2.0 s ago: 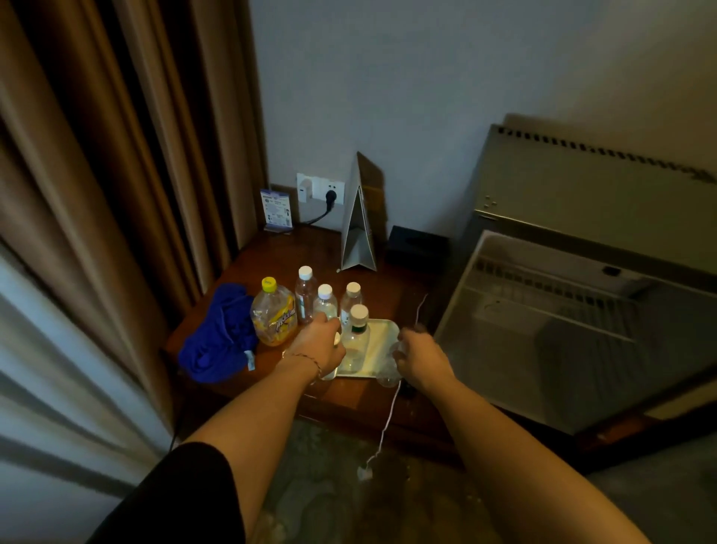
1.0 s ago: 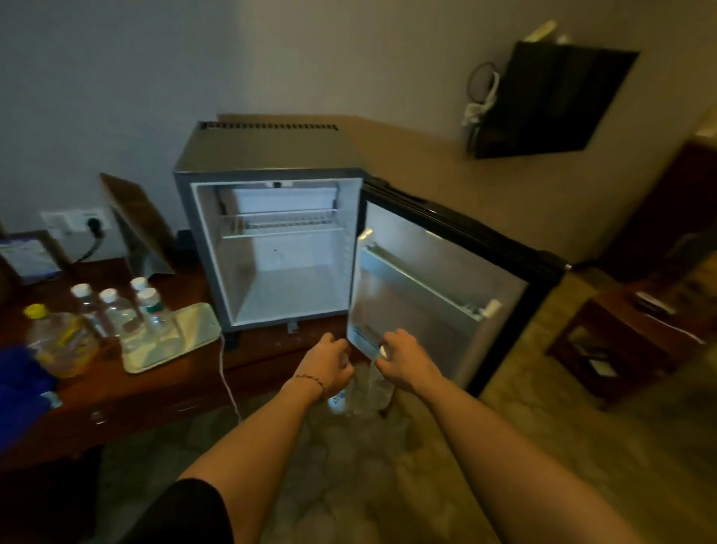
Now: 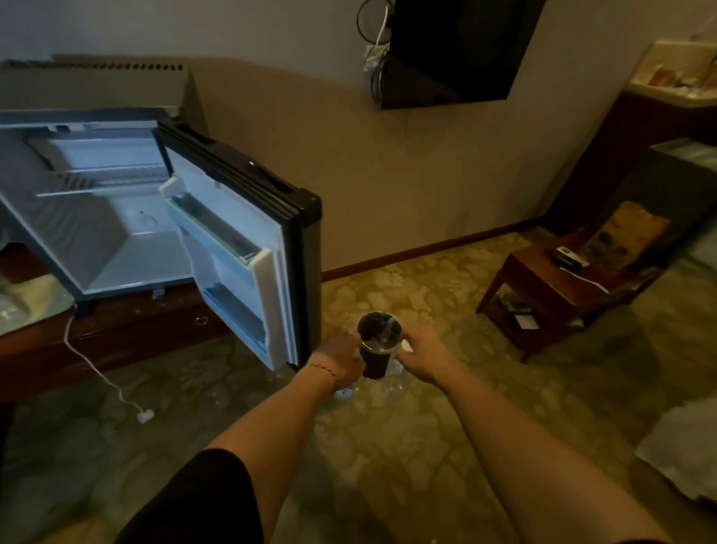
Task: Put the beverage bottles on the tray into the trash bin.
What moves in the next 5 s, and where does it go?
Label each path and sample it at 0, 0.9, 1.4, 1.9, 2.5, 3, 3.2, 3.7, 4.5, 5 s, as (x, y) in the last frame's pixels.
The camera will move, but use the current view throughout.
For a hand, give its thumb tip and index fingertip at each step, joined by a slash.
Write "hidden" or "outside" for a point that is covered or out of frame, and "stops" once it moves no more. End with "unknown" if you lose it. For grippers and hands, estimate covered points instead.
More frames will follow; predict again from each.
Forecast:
clear bottle with blue label: (346, 385) (396, 278) (392, 283) (377, 321) hidden hidden hidden hidden hidden hidden
clear white-capped plastic bottle: (397, 371) (424, 267) (403, 274) (384, 315) (383, 312) hidden hidden hidden hidden hidden
left hand: (360, 355)/(360, 346) (397, 267)/(393, 265) (391, 276)/(385, 274) (377, 316)/(373, 314) (380, 312)/(374, 308) (394, 265)/(382, 263) (400, 247)/(385, 246) (418, 289)/(397, 298) (215, 515)/(183, 541) outside
right hand: (396, 352)/(397, 346) (424, 259)/(425, 256) (401, 269)/(400, 268) (383, 309)/(382, 308) (387, 308)/(385, 306) (402, 256)/(398, 252) (411, 239)/(405, 233) (423, 275)/(410, 268) (215, 474)/(186, 455) outside

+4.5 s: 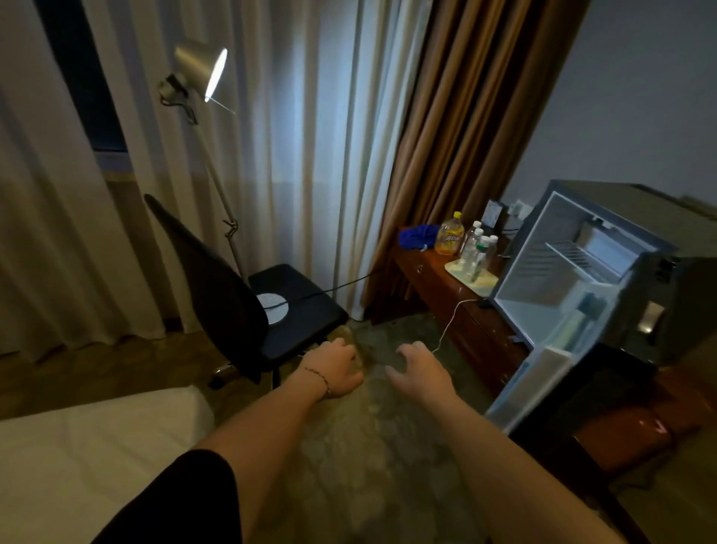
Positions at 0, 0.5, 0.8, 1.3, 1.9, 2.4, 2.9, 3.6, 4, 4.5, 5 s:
clear bottle with pale blue label: (472, 237) (472, 237) (472, 237) (472, 237) (472, 237) (465, 244) (467, 248) (478, 223) (469, 217) (436, 240) (414, 304)
clear bottle with green label: (478, 261) (478, 261) (478, 261) (478, 261) (476, 263) (476, 268) (477, 269) (481, 254) (477, 249) (454, 269) (426, 322)
left hand: (365, 372)/(354, 361) (383, 280)/(377, 276) (404, 252)/(401, 248) (445, 232)/(444, 230) (475, 221)/(475, 216) (481, 223)/(487, 220) (475, 226)/(479, 227) (485, 201)/(488, 203) (478, 194)/(481, 194) (445, 214)/(449, 215) (422, 278)/(427, 279)
right hand: (386, 367)/(396, 352) (408, 280)/(416, 275) (430, 255)/(438, 252) (466, 233)/(478, 232) (478, 234)/(491, 234) (475, 239)/(487, 241) (477, 240)/(487, 242) (481, 225)/(491, 228) (476, 223)/(485, 223) (457, 242)/(463, 240) (427, 288)/(436, 290)

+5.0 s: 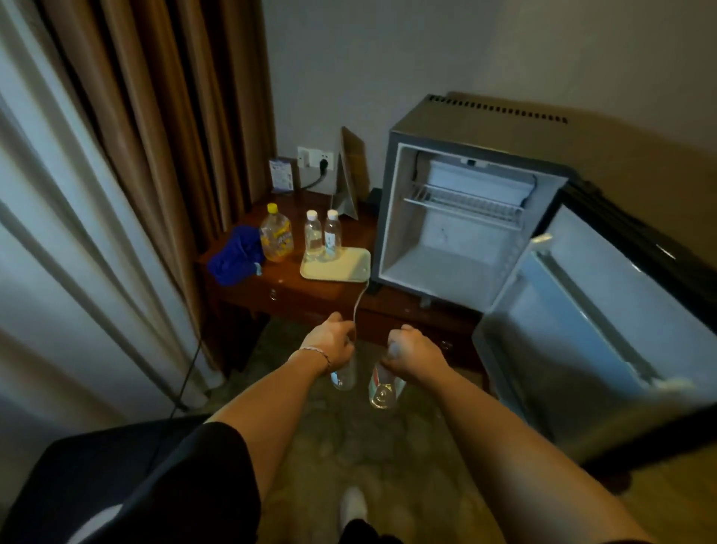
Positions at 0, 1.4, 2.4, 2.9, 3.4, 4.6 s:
clear bottle with pale blue label: (344, 367) outside (707, 433) (623, 449) (600, 460) outside
clear bottle with green label: (387, 382) outside outside (649, 457) (618, 466) outside
left hand: (350, 344)/(352, 337) outside outside/(716, 406) (634, 437)/(629, 432) (610, 449)/(603, 439) outside
right hand: (380, 360)/(388, 350) outside outside (655, 443)/(651, 436) (622, 452)/(617, 443) outside

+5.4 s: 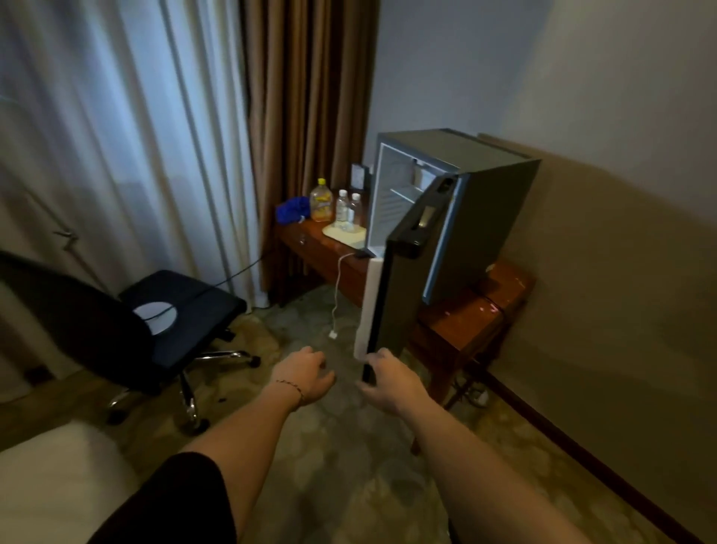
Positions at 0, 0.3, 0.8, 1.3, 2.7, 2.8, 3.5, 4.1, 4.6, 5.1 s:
clear bottle with white and blue label: (354, 212) (354, 212) (354, 212) (354, 212) (351, 210) (351, 211) (350, 215) (341, 245) (341, 279) (320, 368)
left hand: (338, 370)/(324, 364) (278, 313)/(268, 309) (268, 252)/(264, 250) (303, 203)/(298, 204) (340, 184)/(339, 184) (340, 185)/(338, 185) (340, 196)/(341, 192) (328, 229)/(329, 224) (332, 257)/(338, 250) (320, 333)/(336, 327)
right hand: (353, 380)/(361, 358) (295, 319)/(305, 305) (278, 254)/(287, 246) (314, 204)/(321, 201) (349, 197)/(353, 196) (351, 199)/(352, 199) (352, 202)/(355, 202) (341, 228)/(346, 226) (343, 257)/(348, 259) (323, 336)/(334, 341)

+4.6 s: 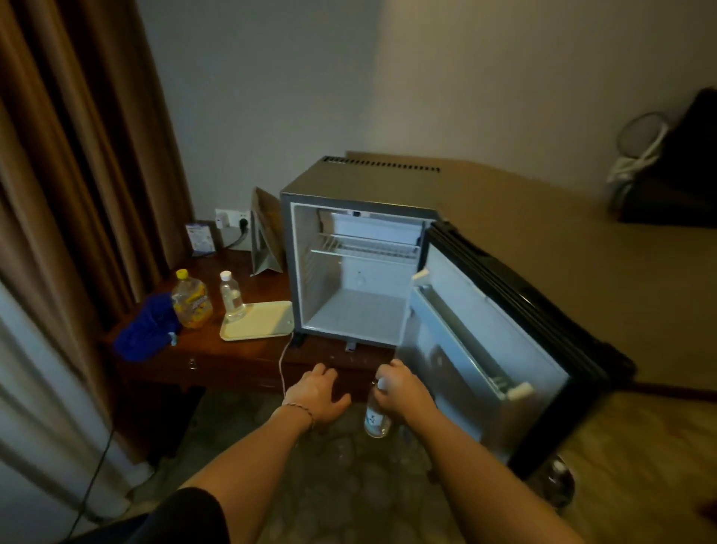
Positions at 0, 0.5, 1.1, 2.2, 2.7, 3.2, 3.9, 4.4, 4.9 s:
clear bottle with white and blue label: (378, 412) outside outside (622, 417) (553, 446) (536, 470) hidden hidden hidden
left hand: (351, 393)/(338, 373) (487, 535)/(471, 499) outside/(663, 534) (606, 403)/(581, 394) (555, 433)/(539, 427) (531, 450)/(518, 444) (604, 419)/(577, 406) (643, 435)/(606, 415) (598, 528)/(550, 497)
right hand: (373, 385)/(378, 383) (496, 538)/(498, 523) outside (632, 397)/(628, 392) (558, 433)/(557, 431) (538, 454)/(534, 446) (612, 413)/(605, 399) (659, 432)/(643, 407) (614, 522)/(586, 481)

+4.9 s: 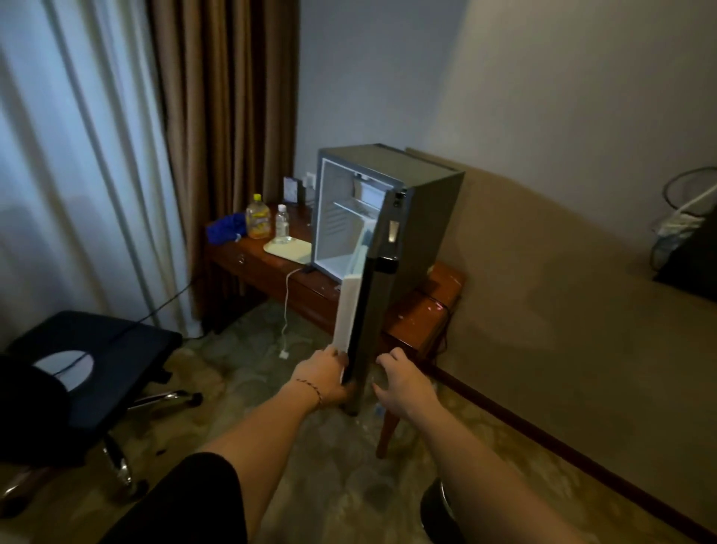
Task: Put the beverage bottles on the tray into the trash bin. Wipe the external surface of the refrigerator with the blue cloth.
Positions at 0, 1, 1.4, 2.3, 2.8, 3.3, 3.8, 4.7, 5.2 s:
blue cloth: (226, 229) (226, 229) (226, 229) (226, 229) (226, 229) (232, 224) (227, 231) (248, 234) (307, 276)
left hand: (359, 381)/(350, 361) (224, 292)/(223, 282) (212, 236)/(208, 231) (208, 206)/(203, 205) (211, 216)/(205, 216) (207, 230)/(197, 226) (209, 226)/(198, 224) (229, 218)/(226, 215) (293, 248)/(292, 242)
right hand: (370, 382)/(373, 359) (250, 280)/(260, 270) (230, 224)/(238, 218) (219, 207)/(226, 201) (217, 215)/(227, 204) (213, 232)/(227, 218) (218, 234)/(220, 227) (234, 216)/(251, 218) (294, 254)/(313, 257)

